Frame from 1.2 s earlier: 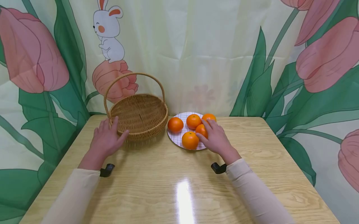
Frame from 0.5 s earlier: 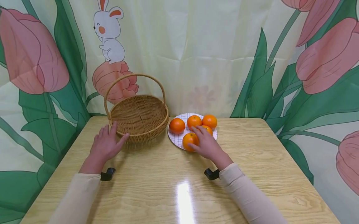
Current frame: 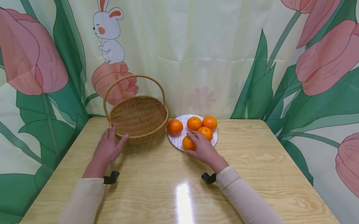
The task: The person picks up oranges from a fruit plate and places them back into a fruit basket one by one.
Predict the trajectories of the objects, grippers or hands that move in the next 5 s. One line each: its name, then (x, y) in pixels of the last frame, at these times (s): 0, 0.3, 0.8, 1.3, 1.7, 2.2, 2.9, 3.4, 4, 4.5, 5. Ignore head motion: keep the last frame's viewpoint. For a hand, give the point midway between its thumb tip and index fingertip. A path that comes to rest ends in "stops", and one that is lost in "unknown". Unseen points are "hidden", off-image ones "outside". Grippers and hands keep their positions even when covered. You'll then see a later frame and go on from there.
orange: (190, 143) (190, 143) (186, 140) (181, 132) (176, 125) (169, 121) (157, 121) (149, 125) (148, 131) (136, 131) (136, 131)
right hand: (188, 143) (187, 144) (185, 141) (180, 132) (175, 127) (167, 122) (156, 122) (149, 126) (148, 131) (155, 127) (167, 125)

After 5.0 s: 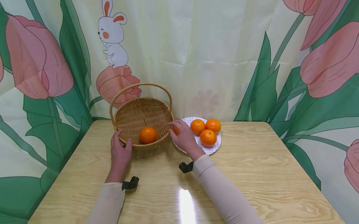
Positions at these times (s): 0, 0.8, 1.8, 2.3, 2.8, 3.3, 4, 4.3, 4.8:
orange: (177, 129) (178, 128) (177, 129) (178, 131) (179, 132) (182, 130) (181, 126) (179, 124) (172, 123)
right hand: (170, 127) (178, 127) (176, 128) (177, 131) (179, 131) (182, 130) (181, 125) (179, 124) (172, 122)

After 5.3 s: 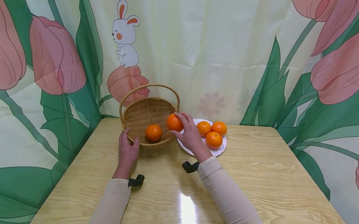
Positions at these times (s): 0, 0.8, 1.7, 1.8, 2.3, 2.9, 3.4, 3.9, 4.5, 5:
orange: (175, 123) (161, 134) stops
right hand: (174, 123) (169, 125) (177, 129) (179, 129) (187, 130) (196, 132) (203, 133) (210, 135) (211, 138) (208, 137)

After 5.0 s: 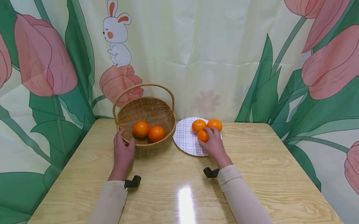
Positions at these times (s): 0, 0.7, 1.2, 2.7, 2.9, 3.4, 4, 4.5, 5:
orange: (204, 135) (197, 134) (191, 131) (176, 124) (174, 123) (169, 122) (165, 123) (164, 125) (152, 120)
right hand: (203, 135) (196, 133) (190, 130) (175, 123) (172, 123) (168, 121) (163, 122) (166, 124) (178, 124)

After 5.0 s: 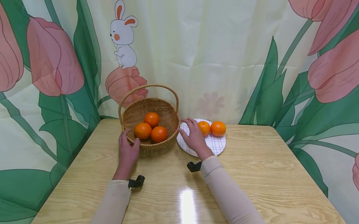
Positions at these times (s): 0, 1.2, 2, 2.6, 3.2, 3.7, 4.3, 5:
orange: (203, 128) (203, 128) (201, 127) (196, 126) (192, 122) (186, 119) (175, 120) (165, 126)
right hand: (182, 125) (197, 125) (199, 128) (194, 127) (190, 123) (185, 120) (174, 121) (164, 127)

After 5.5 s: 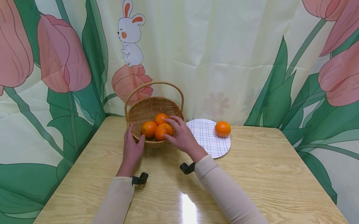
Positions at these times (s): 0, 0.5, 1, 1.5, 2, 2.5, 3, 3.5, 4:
orange: (164, 131) (151, 136) stops
right hand: (165, 128) (176, 128) (189, 127) (198, 126) (205, 124) (211, 124) (214, 125) (216, 126) (219, 128)

